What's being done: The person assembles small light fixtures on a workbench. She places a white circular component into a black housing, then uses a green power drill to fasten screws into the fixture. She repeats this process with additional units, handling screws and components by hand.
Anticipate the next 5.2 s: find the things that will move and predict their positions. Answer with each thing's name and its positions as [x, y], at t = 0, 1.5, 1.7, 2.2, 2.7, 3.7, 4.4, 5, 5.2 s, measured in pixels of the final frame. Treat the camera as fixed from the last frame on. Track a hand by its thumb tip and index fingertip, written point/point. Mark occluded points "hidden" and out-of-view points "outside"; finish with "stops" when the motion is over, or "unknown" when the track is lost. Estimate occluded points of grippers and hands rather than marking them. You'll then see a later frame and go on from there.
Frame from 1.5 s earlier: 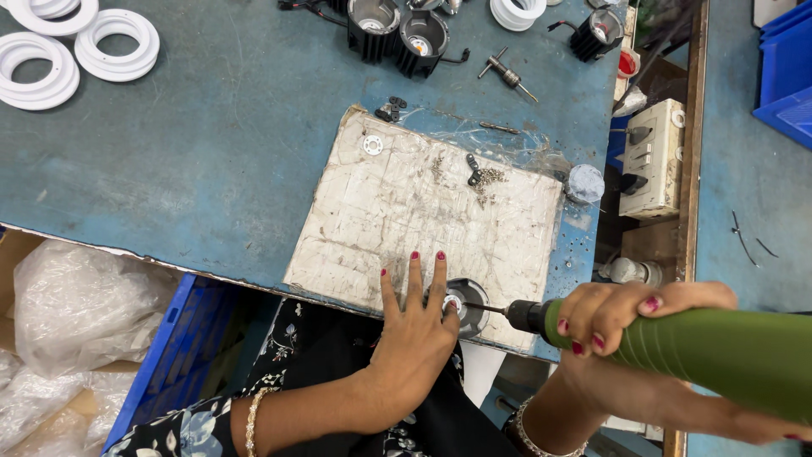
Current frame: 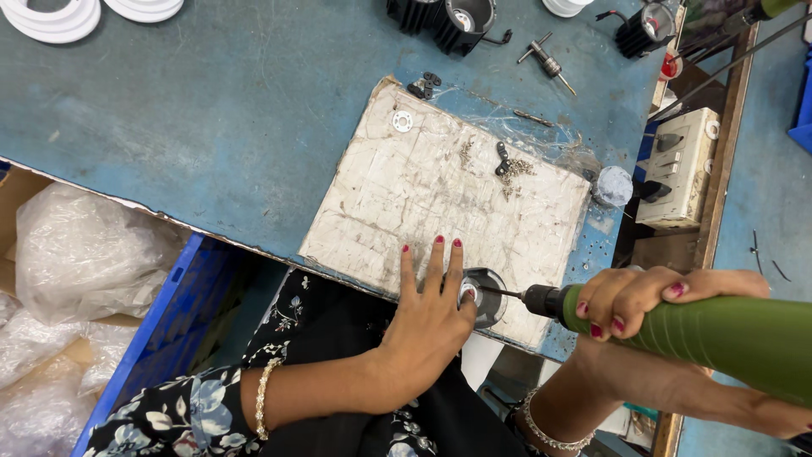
green power drill: [685, 330] [694, 344] [688, 331] [671, 317] [659, 321] [655, 285] [661, 299] [664, 310] [660, 319]
black finned light housing with wire: [477, 298] [460, 294] stops
left hand: [451, 321]/[465, 289] [440, 333]/[451, 290] [418, 319]/[444, 286] [429, 320]/[443, 287] [434, 317]/[443, 287] [438, 316]/[447, 295] [441, 319]/[446, 297] [444, 320]/[447, 296] [441, 326]/[448, 298]
right hand: [791, 451]/[659, 317] outside/[673, 319] [794, 443]/[659, 302] [757, 410]/[642, 276] [705, 423]/[619, 276] [705, 377]/[590, 255] [694, 399]/[596, 264] [690, 401]/[602, 275] [604, 286]/[604, 268]

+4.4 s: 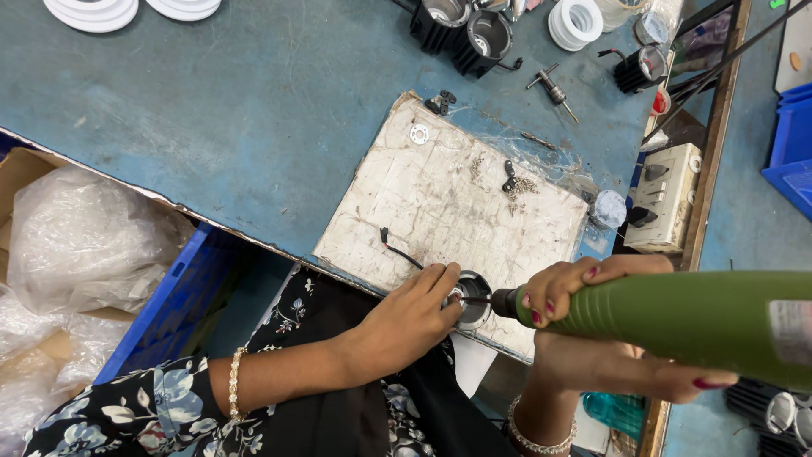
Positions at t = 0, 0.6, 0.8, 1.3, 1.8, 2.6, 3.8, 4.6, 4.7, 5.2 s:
green power drill: [660, 312] [659, 320] [651, 324] [645, 319] [667, 321] [647, 301] [671, 307] outside stops
black finned light housing with wire: [466, 300] [467, 297] [466, 299] [463, 294] [463, 298] [466, 293] [468, 292] [476, 310] [480, 306] [486, 291]
left hand: [445, 324]/[451, 303] [449, 325]/[452, 301] [446, 330]/[454, 304] [443, 321]/[451, 296] [467, 332]/[475, 265] [467, 327]/[477, 262] [469, 323]/[480, 263] [473, 263]/[461, 273] [468, 257]/[466, 274] [453, 290]/[470, 241]
right hand: [699, 403]/[602, 277] [690, 406]/[605, 288] [613, 298]/[611, 281] [579, 266]/[601, 273] [612, 272]/[634, 281] [605, 274]/[621, 270] [603, 306]/[612, 290] [468, 334]/[491, 290] [481, 313]/[496, 279] [500, 284]/[502, 290]

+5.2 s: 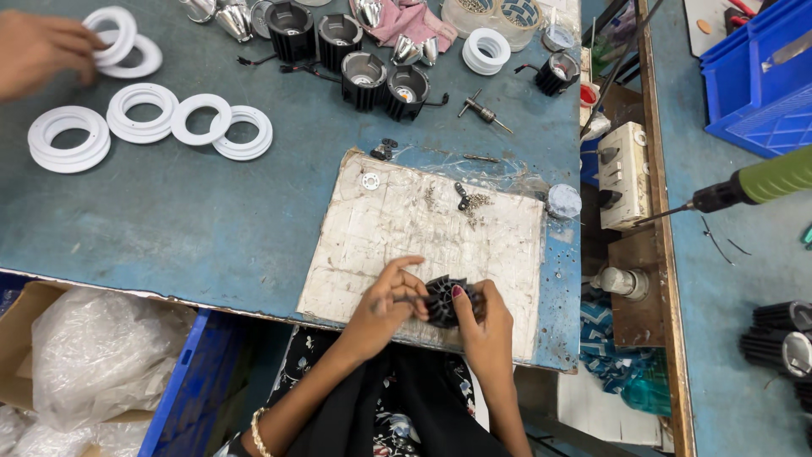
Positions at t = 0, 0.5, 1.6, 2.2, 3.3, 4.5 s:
black finned light housing with wire: [448, 301] [426, 305] [423, 305] [428, 302] [432, 299] [428, 307]
left hand: [415, 307]/[424, 260] [434, 339]/[431, 271] [432, 339]/[433, 276] [430, 334]/[439, 291] [439, 330]/[439, 287] [438, 337]/[427, 274]
right hand: [458, 291]/[465, 298] [444, 298]/[455, 283] [445, 302]/[449, 290] [439, 334]/[446, 329] [443, 212]/[441, 204] [449, 320]/[448, 300]

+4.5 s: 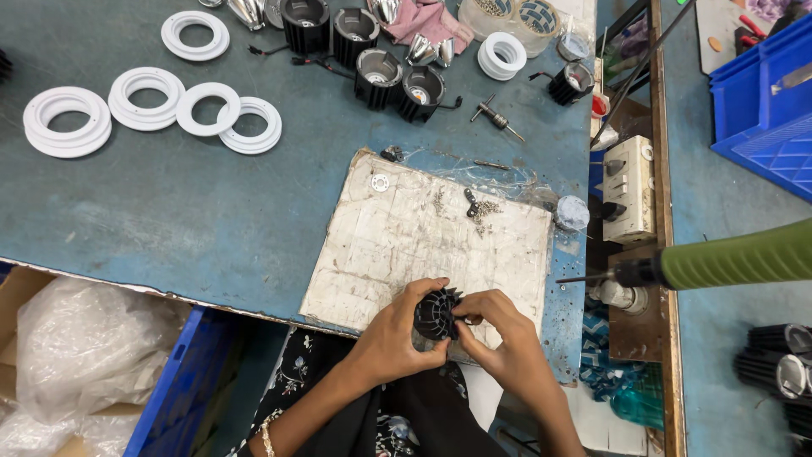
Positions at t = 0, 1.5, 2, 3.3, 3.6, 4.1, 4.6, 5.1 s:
green power drill: [723, 261] [723, 261] [723, 261] outside outside outside outside outside
black finned light housing with wire: [438, 315] [435, 318] [439, 316] [419, 307] [401, 299] [405, 300] [404, 299] [430, 313]
left hand: [447, 346]/[438, 282] [442, 322]/[444, 315] [444, 321]/[444, 313] [416, 304]/[416, 297] [413, 295]/[416, 282] [421, 288]/[426, 261] [413, 294]/[423, 266] [422, 316]/[426, 306]
right hand: [458, 329]/[459, 309] [505, 239]/[504, 228] [499, 236]/[501, 230] [597, 307]/[600, 301] [573, 314]/[579, 313] [548, 300]/[563, 311] [543, 273]/[541, 278] [548, 268]/[558, 267]

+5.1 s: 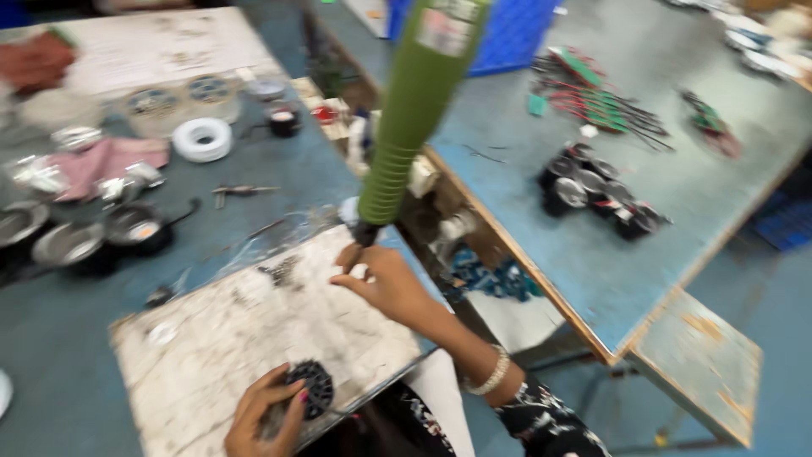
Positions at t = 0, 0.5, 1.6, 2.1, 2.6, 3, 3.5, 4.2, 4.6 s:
green power drill: [412, 102] [450, 83] [428, 232] [418, 237] [408, 241] [392, 237] [409, 216] [459, 211] [443, 207]
left hand: [300, 399]/[295, 389] [303, 400]/[302, 396] [298, 402]/[294, 397] [299, 400]/[291, 394] [300, 398]/[295, 392] [298, 398]/[292, 390] [297, 398]/[293, 387] [282, 285]/[278, 280] [281, 278]/[280, 279]
right hand: [333, 284]/[343, 273] [364, 301]/[357, 249] [483, 268]/[353, 296] [454, 282]/[353, 288] [433, 296]/[334, 303] [413, 299]/[320, 304] [467, 246]/[348, 274] [520, 221]/[420, 271] [505, 215]/[406, 264]

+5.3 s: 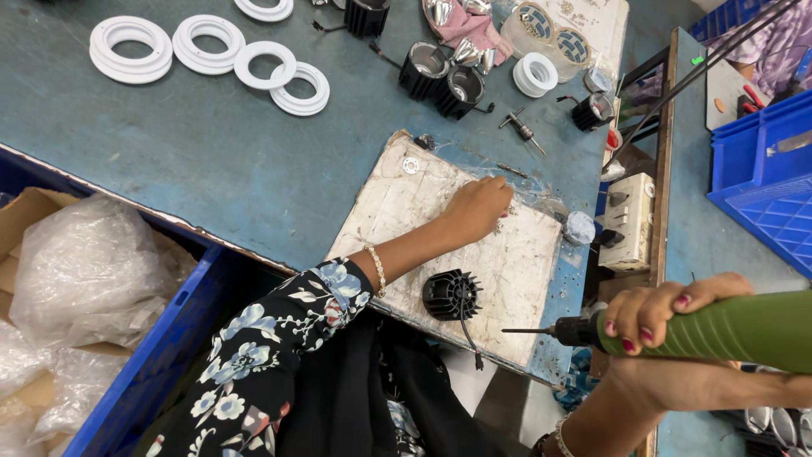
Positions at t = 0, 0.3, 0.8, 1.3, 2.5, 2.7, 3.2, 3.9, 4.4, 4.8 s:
green power drill: [704, 330] [702, 331] [722, 369] [703, 365] [651, 329] [643, 329] [634, 343] [615, 324] [587, 296] [582, 287]
left hand: [501, 210]/[500, 205] [514, 204]/[506, 202] [453, 304]/[461, 277] [450, 318]/[466, 286] [445, 340]/[452, 246] [445, 338]/[453, 243] [443, 331]/[452, 246] [444, 326]/[449, 254] stops
right hand: outside/[678, 333] outside/[679, 332] outside/[754, 355] [795, 431]/[723, 350] [755, 416]/[634, 319] [747, 409]/[631, 315] [718, 408]/[621, 326] [715, 418]/[594, 309] [643, 359]/[576, 277] [626, 349]/[567, 262]

